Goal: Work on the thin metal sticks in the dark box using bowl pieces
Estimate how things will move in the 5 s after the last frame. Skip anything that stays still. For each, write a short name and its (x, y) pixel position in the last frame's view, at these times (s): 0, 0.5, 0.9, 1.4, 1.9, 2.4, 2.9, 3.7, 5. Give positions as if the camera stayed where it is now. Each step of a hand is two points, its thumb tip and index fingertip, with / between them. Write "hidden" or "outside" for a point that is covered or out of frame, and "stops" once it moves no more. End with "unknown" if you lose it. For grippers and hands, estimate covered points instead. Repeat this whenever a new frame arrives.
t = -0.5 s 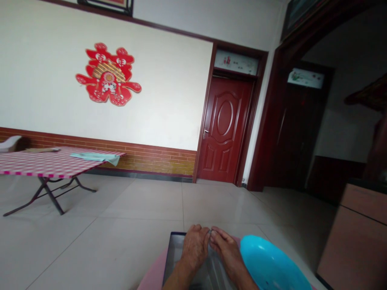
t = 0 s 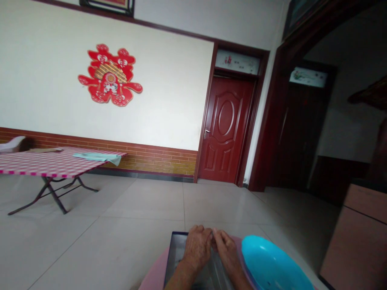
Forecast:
left hand: (209, 235)/(213, 237) (208, 236)/(211, 238) (210, 240)/(213, 240) (210, 239)/(212, 242) (209, 241)/(212, 240) (210, 242)/(213, 245) (211, 243)/(215, 245) (208, 243)/(214, 243) (211, 242)/(218, 241)

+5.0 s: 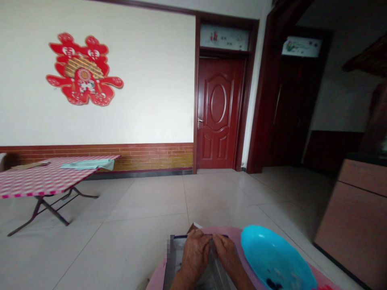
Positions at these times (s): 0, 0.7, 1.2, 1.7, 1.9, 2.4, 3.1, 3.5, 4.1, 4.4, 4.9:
translucent pen-like stick: (212, 243) (212, 242) (205, 226) (192, 231) (189, 221) (201, 227) (202, 230) (209, 229) (208, 232) stops
left hand: (210, 243)/(216, 240) (207, 240)/(212, 240) (190, 226)/(193, 227) (194, 224)/(192, 218) (194, 222)/(191, 217) (206, 233)/(207, 230) (208, 234)/(209, 229) (207, 234)/(210, 228) (210, 236)/(215, 233) (212, 233)/(215, 244) (210, 235)/(213, 234)
right hand: (215, 233)/(210, 244) (215, 233)/(212, 244) (221, 230)/(216, 238) (201, 245)/(200, 262) (207, 242)/(201, 245) (283, 254)/(271, 254) (268, 250)/(265, 248) (215, 223)/(215, 224) (213, 227)/(210, 227) (212, 226)/(209, 223) (213, 225)/(207, 223)

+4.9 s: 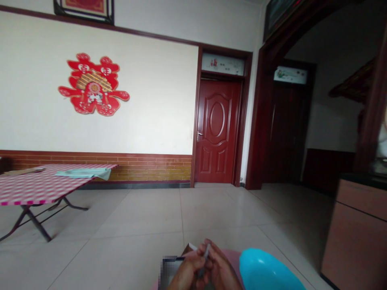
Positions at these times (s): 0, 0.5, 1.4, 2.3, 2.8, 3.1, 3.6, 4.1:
left hand: (206, 257)/(210, 256) (205, 255)/(208, 262) (205, 256)/(208, 266) (205, 261)/(207, 253) (207, 261)/(211, 263) (200, 282)/outside outside outside
right hand: (210, 246)/(204, 243) (208, 247)/(202, 248) stops

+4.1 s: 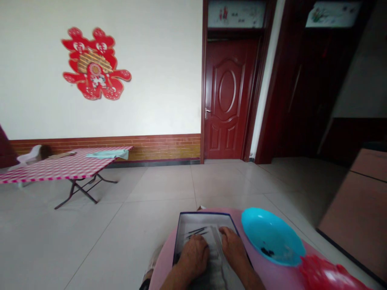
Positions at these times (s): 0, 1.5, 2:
left hand: (206, 249)/(208, 252) (201, 249)/(204, 251) (196, 227)/(198, 226)

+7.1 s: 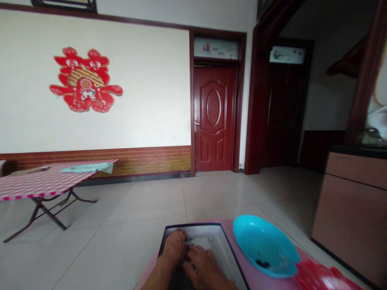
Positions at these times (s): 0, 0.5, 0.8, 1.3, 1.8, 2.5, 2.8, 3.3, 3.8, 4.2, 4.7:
small clear plastic piece: hidden hidden (204, 237) (278, 243) hidden hidden hidden hidden hidden hidden hidden
left hand: (180, 239)/(182, 239) (186, 245)/(185, 238) (186, 244)/(185, 247) (186, 246)/(186, 245) (184, 247)/(186, 245) (184, 246)/(186, 243) (183, 244)/(185, 242) (186, 242)/(185, 241) (185, 237)/(185, 237) (191, 251)/(192, 248) (191, 250)/(192, 249)
right hand: (188, 267)/(183, 254) (189, 269)/(183, 253) (202, 239)/(197, 236) (285, 245)/(275, 244) (274, 244)/(271, 246) (212, 229)/(206, 227) (210, 239)/(206, 239) (215, 249)/(213, 236) (204, 250)/(200, 246) (211, 231)/(207, 234) (251, 235)/(249, 243)

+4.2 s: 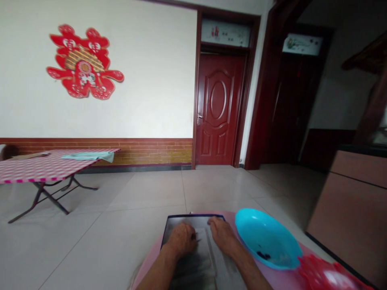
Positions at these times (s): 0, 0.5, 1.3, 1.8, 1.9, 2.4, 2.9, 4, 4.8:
clear plastic tube: hidden hidden hidden (209, 221) (210, 221) (208, 213) (206, 211) (200, 217) (186, 217)
thin dark stick: (197, 240) (197, 243) (191, 220) (194, 214) (194, 214) (195, 210) (192, 210) (199, 215) (185, 213)
left hand: (191, 240)/(192, 237) (191, 240)/(192, 238) (190, 225)/(194, 222) (190, 219)/(195, 216) (190, 220)/(195, 214) (190, 215)/(196, 209) (188, 212)/(194, 208) (190, 216)/(198, 199) (184, 209)/(187, 206)
right hand: (212, 222)/(208, 225) (252, 228)/(249, 235) (211, 236)/(208, 235) (210, 216)/(209, 207) (210, 215)/(212, 203) (210, 214)/(205, 209) (212, 216)/(203, 208) (204, 220)/(198, 213) (207, 216)/(202, 206)

